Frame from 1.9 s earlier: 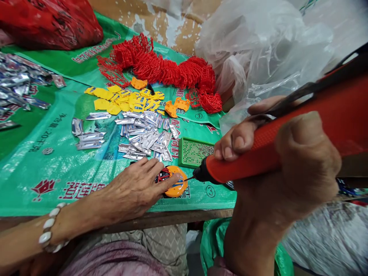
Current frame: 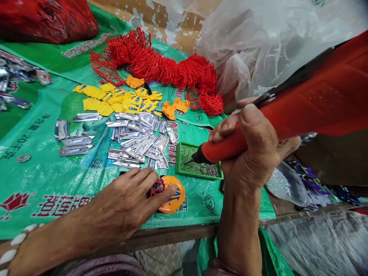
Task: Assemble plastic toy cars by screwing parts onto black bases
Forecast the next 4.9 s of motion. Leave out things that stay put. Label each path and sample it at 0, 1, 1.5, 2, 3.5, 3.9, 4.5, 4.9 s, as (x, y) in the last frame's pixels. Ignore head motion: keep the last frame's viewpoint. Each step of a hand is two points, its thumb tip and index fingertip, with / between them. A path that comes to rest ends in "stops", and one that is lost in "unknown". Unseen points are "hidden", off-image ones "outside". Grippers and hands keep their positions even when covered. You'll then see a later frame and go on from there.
red electric screwdriver: (285, 111) hidden (267, 158) hidden (281, 133) (283, 158) hidden hidden
left hand: (148, 199)/(173, 188) (145, 197)/(174, 194) (148, 198)/(177, 192) (149, 199)/(175, 193) (149, 197)/(174, 191) (151, 196)/(177, 190) (152, 197)/(176, 190) (168, 222)/(175, 192)

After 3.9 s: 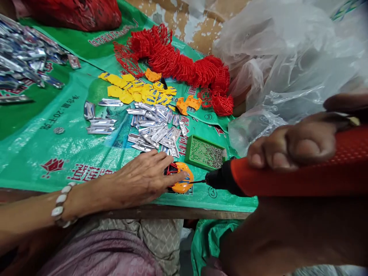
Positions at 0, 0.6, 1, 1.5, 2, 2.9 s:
red electric screwdriver: (294, 141) (296, 168) (307, 170) (307, 176) (296, 168) (290, 169)
left hand: (163, 178)/(187, 175) (164, 179)/(186, 175) (179, 199)/(185, 177) (179, 191)/(184, 176) (176, 190)/(186, 176) (179, 185)/(184, 177)

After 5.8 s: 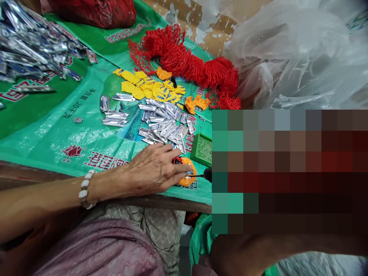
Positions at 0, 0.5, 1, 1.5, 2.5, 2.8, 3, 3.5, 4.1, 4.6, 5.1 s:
red electric screwdriver: hidden (348, 81) outside outside outside outside outside outside outside outside outside
toy car with orange hood and red frame: (177, 168) (177, 170) (172, 172) (180, 171) (171, 168) (168, 169) (168, 169) (167, 167) (170, 171) (177, 171) (179, 173)
yellow plastic roof piece: hidden hidden hidden (157, 92) (173, 162) (165, 166) (165, 165) (166, 165) (168, 168) (169, 168) (171, 170)
left hand: (184, 174)/(190, 170) (173, 178)/(193, 153) (170, 188)/(179, 158) (178, 177)/(177, 165) (167, 173)/(177, 158) (164, 177)/(180, 143) (167, 178)/(181, 140) (168, 178)/(182, 142) (163, 177)/(172, 165) (169, 180)/(172, 172) (169, 181)/(173, 173)

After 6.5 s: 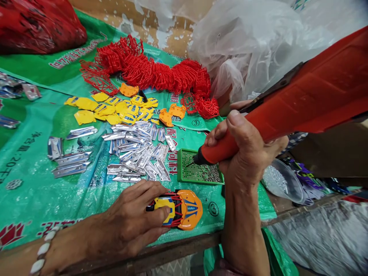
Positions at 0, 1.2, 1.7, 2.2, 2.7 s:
red electric screwdriver: (287, 107) (277, 110) (268, 115) (251, 145) hidden
left hand: (163, 222)/(169, 217) (165, 224)/(168, 217) (164, 223)/(168, 218) (166, 225)/(167, 217) (169, 228)/(167, 215)
right hand: (227, 111)/(234, 116) (226, 111)/(233, 111) (226, 112)/(235, 112) (260, 100)/(255, 101) unknown

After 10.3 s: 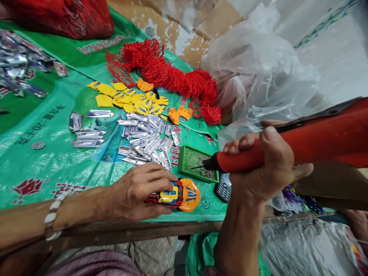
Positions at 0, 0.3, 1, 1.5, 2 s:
red electric screwdriver: hidden (288, 138) (284, 129) (276, 137) hidden
toy car with orange hood and red frame: (175, 195) (164, 189) (160, 188) (157, 191) (166, 190)
yellow plastic roof piece: (168, 194) (162, 195) (165, 193) (161, 192) (169, 186)
left hand: (173, 210)/(172, 195) (166, 202)/(169, 198) (164, 185)/(167, 186) (164, 200)/(167, 188) (165, 196)/(168, 179)

